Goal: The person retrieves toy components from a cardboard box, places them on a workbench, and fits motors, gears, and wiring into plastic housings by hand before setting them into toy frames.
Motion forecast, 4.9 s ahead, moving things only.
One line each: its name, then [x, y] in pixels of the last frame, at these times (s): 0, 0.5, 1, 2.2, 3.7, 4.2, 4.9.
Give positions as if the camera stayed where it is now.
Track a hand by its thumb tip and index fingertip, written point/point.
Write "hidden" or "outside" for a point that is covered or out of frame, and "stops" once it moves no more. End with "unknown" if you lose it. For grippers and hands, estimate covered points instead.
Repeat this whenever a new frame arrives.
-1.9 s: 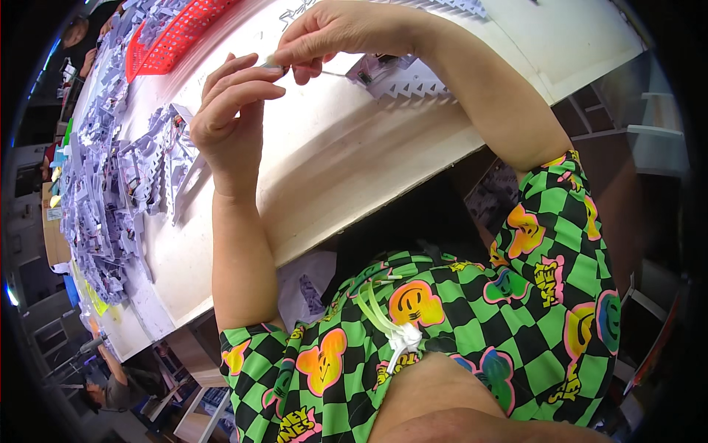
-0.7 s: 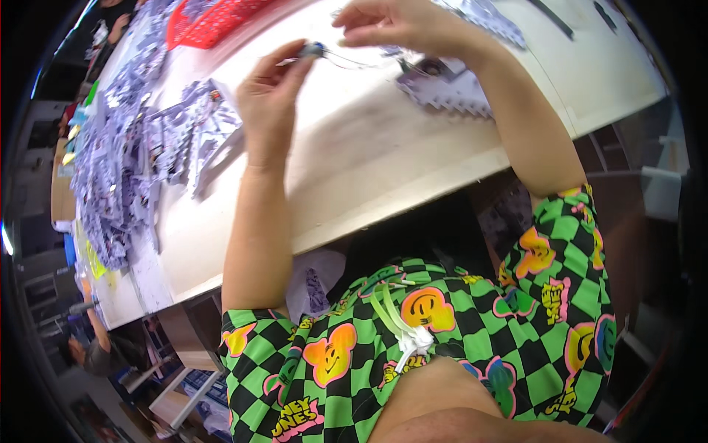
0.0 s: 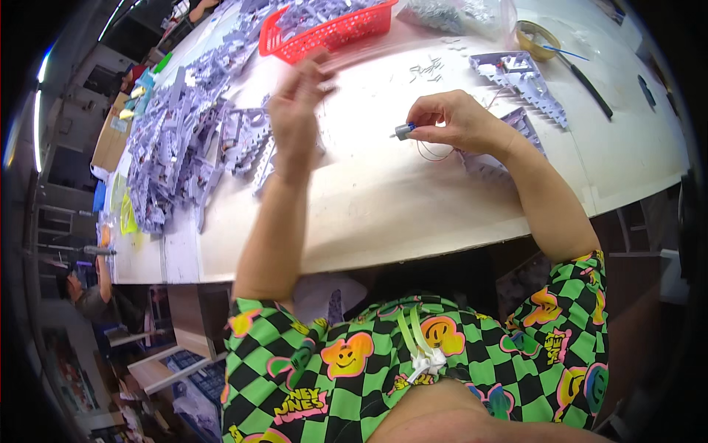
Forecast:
small grey motor with blue cap: [404, 132] [423, 125] [417, 135] [404, 137] [449, 115] [464, 138] [456, 162]
left hand: [305, 66]/[318, 56] [231, 107]/[232, 99] [287, 104]/[288, 90] [311, 69]/[310, 62] [301, 371]/[306, 353] [203, 326]/[206, 304] [327, 102]/[331, 96]
right hand: [417, 132]/[416, 125] [432, 128]/[437, 122] [430, 139]/[431, 130] [417, 145]/[419, 136] [459, 124]/[461, 117] [479, 149]/[482, 140] [467, 167]/[471, 163]

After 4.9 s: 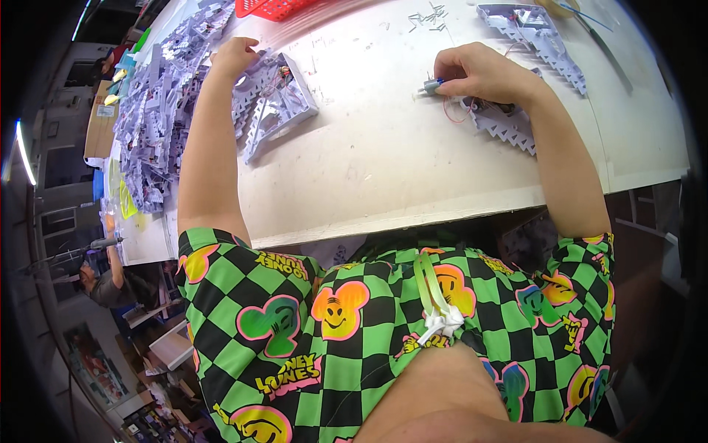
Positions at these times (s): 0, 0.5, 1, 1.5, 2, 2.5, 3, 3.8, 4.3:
small grey motor with blue cap: [431, 86] [433, 90] [436, 92] [436, 85] [426, 84] [415, 83] [415, 95] [410, 99] [416, 105]
small lavender plastic gearbox housing: hidden hidden hidden [214, 32] [380, 117] [401, 122] [398, 127] [401, 132] [411, 134]
left hand: [255, 55]/[257, 45] [234, 64]/[234, 59] [241, 66]/[238, 53] [214, 31]/[210, 24] [364, 86]/[348, 67] [395, 112]/[387, 83] [403, 116]/[395, 88] [402, 119]/[398, 92] [401, 120]/[403, 95]
right hand: [447, 91]/[450, 82] [448, 95]/[451, 87] [452, 98]/[452, 90] [450, 89]/[452, 80] [437, 36]/[437, 21] [430, 87]/[426, 68] [430, 94]/[422, 77] [425, 101]/[420, 86] [489, 30]/[479, 15]

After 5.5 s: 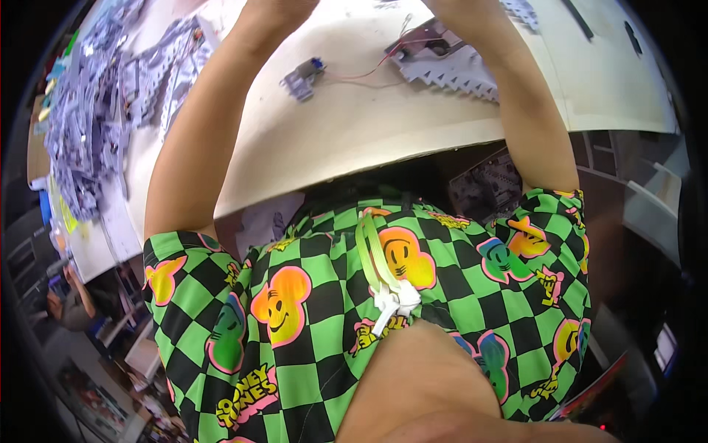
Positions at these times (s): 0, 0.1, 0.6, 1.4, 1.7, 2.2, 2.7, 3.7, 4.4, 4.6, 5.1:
small lavender plastic gearbox housing: [298, 85] [298, 85] [298, 85] [321, 76] [318, 68] [304, 78] [299, 63] [299, 63] [299, 63] [299, 63] [310, 41]
tiny white plastic gear: hidden hidden hidden hidden hidden hidden hidden outside outside [310, 14] [311, 35]
left hand: outside outside [313, 79]/[292, 47] [326, 77]/[309, 56] [322, 72]/[304, 52] [314, 85]/[301, 64] [288, 23]/[278, 0] outside [279, 24]/[299, 28] [252, 32]/[268, 22] [312, 52]/[294, 34]
right hand: outside outside [330, 47]/[329, 42] [331, 58]/[332, 54] [329, 57]/[326, 55] [337, 78]/[335, 74] [338, 31]/[315, 19] outside [302, 22]/[291, 12] [325, 15]/[318, 5] [328, 34]/[324, 25]

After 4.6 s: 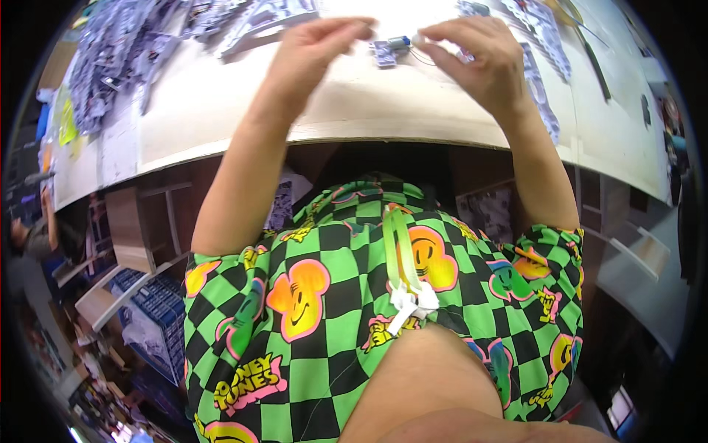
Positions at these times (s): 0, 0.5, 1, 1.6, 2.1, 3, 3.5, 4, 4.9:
small grey motor with blue cap: [397, 44] hidden hidden hidden [414, 50] hidden hidden hidden hidden
small lavender plastic gearbox housing: [383, 54] [396, 56] [399, 58] [404, 64] [404, 64] [404, 64] [401, 59] stops
tiny white plastic gear: [417, 40] [404, 54] [404, 47] [421, 56] hidden hidden hidden hidden [411, 49]
left hand: [363, 34]/[373, 27] [395, 67]/[383, 44] [394, 69]/[384, 44] [413, 58]/[418, 44] [384, 59]/[392, 47] [399, 42]/[388, 16] [397, 70]/[389, 40] stops
right hand: [430, 46]/[427, 35] [419, 59]/[420, 50] [420, 50]/[418, 40] [431, 67]/[435, 59] [432, 51]/[430, 42] [420, 53]/[416, 42] [416, 62]/[416, 52] [412, 59]/[412, 48] [420, 55]/[417, 44]

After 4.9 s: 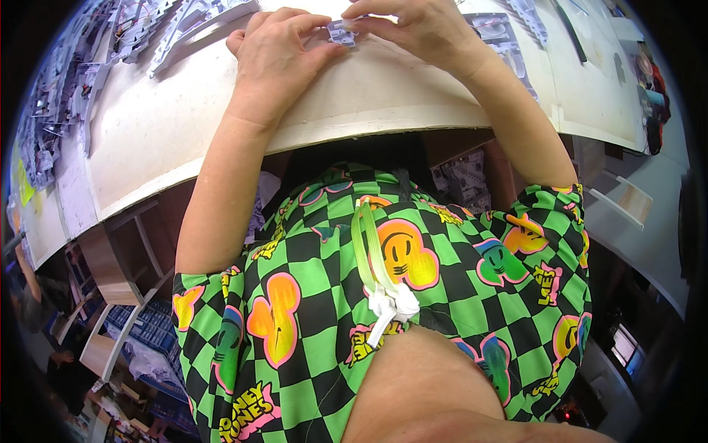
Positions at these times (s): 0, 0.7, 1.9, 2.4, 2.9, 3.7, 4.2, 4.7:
small grey motor with blue cap: hidden hidden hidden [355, 22] [355, 23] [365, 16] [370, 11] [429, 10]
small lavender plastic gearbox housing: [341, 34] hidden [340, 36] [343, 29] [345, 32] [340, 33] [358, 18] [417, 14]
right hand: [360, 27]/[355, 16] [350, 36]/[349, 26] [351, 31]/[353, 25] [399, 30]/[392, 23] [388, 28]/[393, 28] [394, 52]/[361, 42] [449, 68]/[451, 53] [492, 60]/[492, 43]

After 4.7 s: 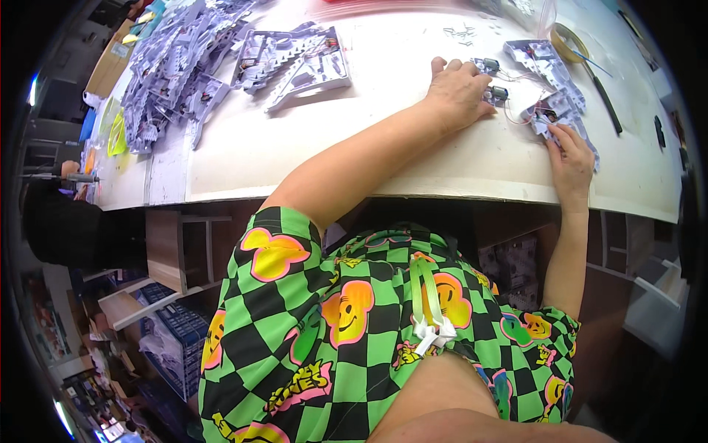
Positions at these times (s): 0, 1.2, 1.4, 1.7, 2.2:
small grey motor with blue cap: [497, 94] [516, 90] stops
small lavender plastic gearbox housing: [487, 97] [504, 92] stops
lavender toothed triangular toy frame: [563, 120] [581, 124] stops
lavender toothed triangular toy frame: [314, 69] [367, 91] [388, 98] [398, 94] [389, 108]
left hand: [489, 111]/[485, 86] [255, 59]/[222, 54] [320, 76]/[314, 58] [350, 104]/[342, 93] [358, 119]/[346, 103]
right hand: [550, 143]/[552, 126] [382, 54]/[374, 47] [385, 61]/[370, 53] [383, 56]/[366, 46] [372, 90]/[371, 91]

